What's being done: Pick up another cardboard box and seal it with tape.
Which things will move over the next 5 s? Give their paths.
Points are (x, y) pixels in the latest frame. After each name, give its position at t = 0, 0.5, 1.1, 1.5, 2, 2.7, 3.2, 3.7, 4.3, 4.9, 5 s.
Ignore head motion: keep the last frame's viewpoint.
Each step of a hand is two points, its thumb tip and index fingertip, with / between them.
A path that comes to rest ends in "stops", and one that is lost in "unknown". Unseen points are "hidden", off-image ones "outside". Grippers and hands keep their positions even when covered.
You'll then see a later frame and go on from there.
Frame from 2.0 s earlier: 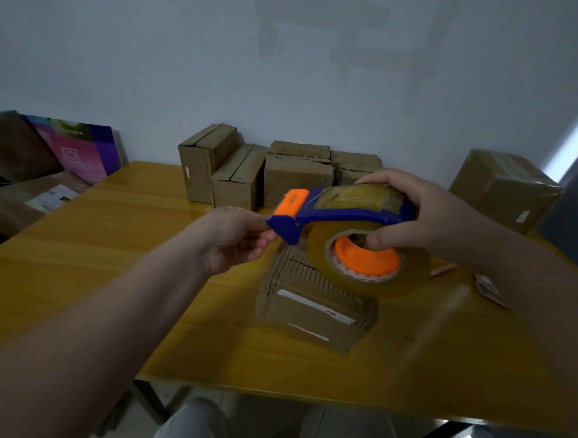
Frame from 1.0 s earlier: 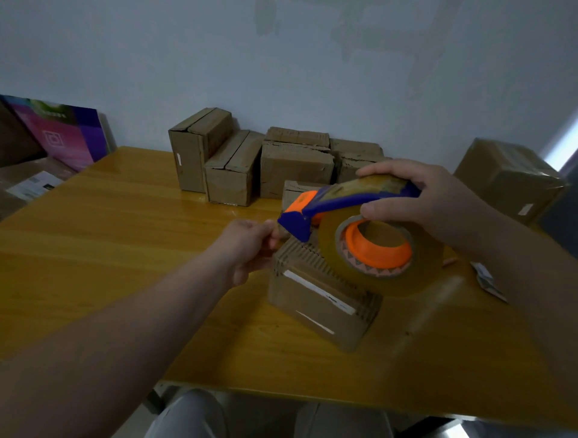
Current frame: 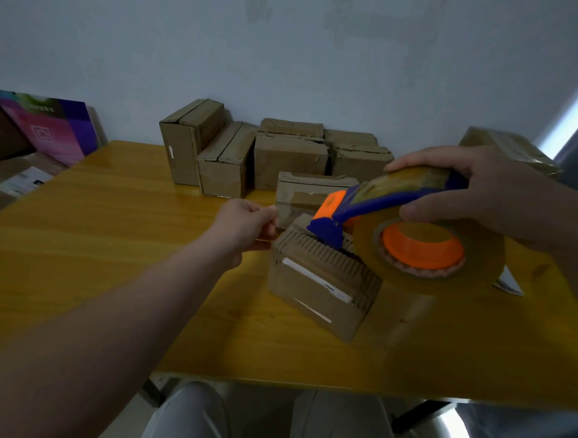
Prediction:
blue and orange tape dispenser: (412, 226) (405, 232) (406, 230) (414, 235) (470, 286) (497, 324) (450, 306) (446, 289) (467, 312) (448, 245) (439, 239)
small cardboard box with torn corrugated top: (323, 280) (323, 280) (329, 276) (353, 287) (385, 299) (410, 303) (395, 302) (375, 314) (357, 315) (340, 297) (342, 296)
left hand: (274, 206)/(278, 222) (281, 213)/(282, 227) (304, 254)/(311, 219) (333, 280)/(343, 231) (351, 296)/(354, 226) (347, 294)/(349, 223) (359, 298)/(367, 236) (358, 294)/(366, 235) (348, 295)/(371, 242) (344, 279)/(356, 235) (336, 292)/(359, 243)
right hand: (407, 214)/(379, 165) (401, 218)/(370, 182) (388, 218)/(367, 181) (399, 196)/(381, 180) (481, 274)/(446, 226) (517, 295)/(481, 258) (429, 250)/(418, 256) (424, 233)/(429, 252) (441, 253)/(447, 274) (463, 215)/(446, 216) (459, 215)/(439, 212)

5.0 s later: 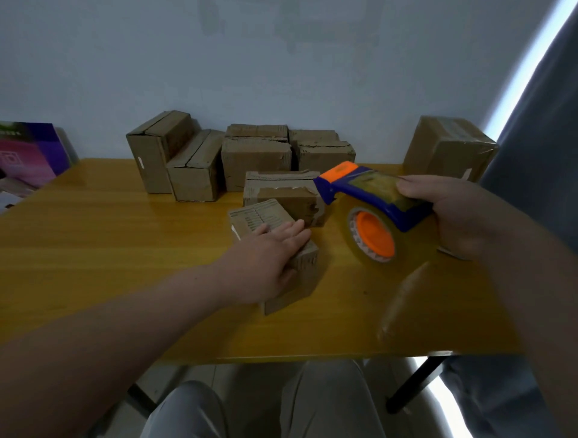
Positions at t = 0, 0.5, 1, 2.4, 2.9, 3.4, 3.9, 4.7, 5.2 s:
blue and orange tape dispenser: (379, 211) (367, 217) (353, 211) (345, 226) (342, 224) (335, 223) (336, 223) (338, 213) (332, 206)
left hand: (297, 270)/(314, 224) (291, 276)/(318, 230) (265, 187)/(273, 190) (300, 198)/(294, 199) (299, 179)/(294, 190) (299, 184)/(298, 199) (294, 185)/(296, 190) (280, 199)/(287, 196) (275, 185)/(282, 178)
right hand: (390, 187)/(378, 188) (372, 181)/(365, 183) (374, 214)/(357, 160) (354, 226)/(334, 204) (352, 208)/(348, 216) (334, 208)/(327, 189) (335, 208)/(328, 178) (336, 223)/(329, 150) (326, 214)/(326, 143)

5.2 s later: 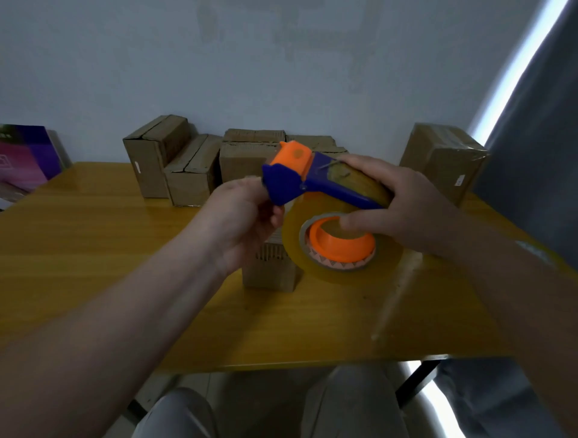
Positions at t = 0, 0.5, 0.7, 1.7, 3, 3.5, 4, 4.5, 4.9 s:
blue and orange tape dispenser: (336, 213) (333, 210) (330, 196) (337, 131) (324, 201) (164, 184) (153, 199) (181, 211) (178, 234)
small cardboard box with torn corrugated top: (270, 258) (270, 258) (270, 258) (270, 258) (270, 258) (208, 245) stops
left hand: (279, 192)/(286, 186) (271, 209)/(277, 199) (271, 206)/(279, 196) (225, 213)/(216, 223) (227, 244)/(222, 244) (140, 234)/(154, 220) (159, 283)/(180, 212) (162, 288)/(180, 211) (158, 278)/(183, 213)
right hand: (331, 222)/(330, 152) (346, 248)/(323, 152) (340, 238)/(319, 151) (357, 230)/(322, 168) (343, 268)/(323, 214) (202, 263)/(215, 212) (194, 269)/(213, 218) (209, 279)/(222, 230) (194, 256)/(213, 243)

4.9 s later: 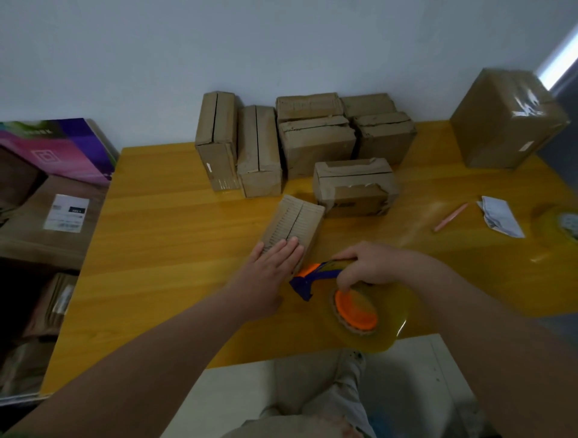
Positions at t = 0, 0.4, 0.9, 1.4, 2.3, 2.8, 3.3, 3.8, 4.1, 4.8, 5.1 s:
blue and orange tape dispenser: (350, 300) (377, 314) (395, 254) (403, 261) stops
small cardboard box with torn corrugated top: (291, 237) (290, 237) (292, 238) (291, 238) (288, 261) (295, 261) stops
left hand: (285, 291)/(300, 241) (284, 288)/(300, 241) (275, 263)/(286, 228) (267, 266)/(262, 215) (305, 272)/(287, 217) (307, 270)/(306, 222) (305, 271)/(306, 224) (304, 270)/(305, 227) (297, 277)/(309, 241) (291, 276)/(295, 255) (292, 275)/(295, 254)
right hand: (331, 287)/(322, 257) (347, 297)/(352, 274) (384, 266)/(388, 229) (305, 282)/(300, 252) (311, 264)/(305, 252) (343, 262)/(335, 239) (317, 272)/(312, 240) (311, 270)/(318, 222) (312, 283)/(324, 219) (303, 284)/(304, 204) (303, 286)/(297, 213)

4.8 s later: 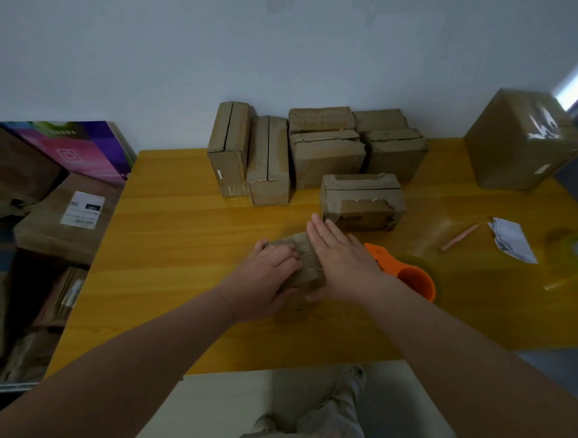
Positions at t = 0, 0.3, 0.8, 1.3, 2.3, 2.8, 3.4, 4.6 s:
blue and orange tape dispenser: (405, 276) (405, 276) (405, 276) (397, 275) (394, 250) (350, 264) (381, 270) (370, 278)
small cardboard box with torn corrugated top: (298, 271) (296, 273) (300, 277) (308, 273) (308, 251) (293, 260) stops
left hand: (291, 287)/(296, 266) (292, 286)/(296, 266) (299, 286)/(297, 250) (273, 277)/(269, 224) (290, 246)/(296, 218) (282, 238)/(289, 239) (252, 251)/(253, 262) (253, 250)/(250, 244)
right hand: (302, 296)/(309, 216) (303, 298)/(301, 225) (332, 280)/(322, 250) (386, 293)/(390, 290) (390, 251)/(395, 239) (359, 285)/(359, 238) (383, 289)/(371, 241) (374, 295)/(362, 255)

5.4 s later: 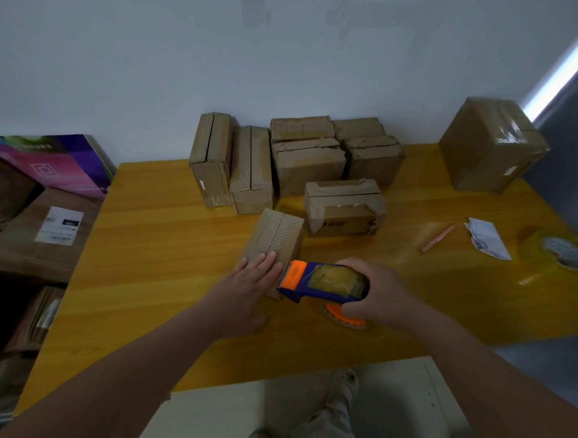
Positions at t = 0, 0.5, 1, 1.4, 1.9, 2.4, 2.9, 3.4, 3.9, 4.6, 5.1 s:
blue and orange tape dispenser: (334, 289) (343, 287) (327, 291) (330, 300) (348, 269) (355, 283) (371, 287) stops
small cardboard box with torn corrugated top: (273, 251) (274, 249) (270, 247) (269, 248) (271, 253) (260, 275) (269, 330) (258, 323) (250, 321) (249, 327) (248, 322)
left hand: (271, 313)/(281, 259) (275, 313)/(282, 258) (274, 312)/(284, 257) (269, 308)/(284, 258) (260, 281)/(285, 251) (257, 236)/(269, 237) (279, 270)/(282, 260) (281, 311)/(284, 295) (282, 312)/(285, 299) (274, 311)/(282, 300) (274, 300)/(252, 253)
right hand: (339, 309)/(327, 264) (350, 314)/(334, 262) (324, 304)/(316, 275) (322, 287)/(319, 273) (338, 269)/(350, 247) (339, 291)/(344, 256) (297, 289)/(292, 270) (294, 285)/(294, 275) (286, 281)/(294, 284) (277, 267)/(278, 272) (281, 263)/(281, 271)

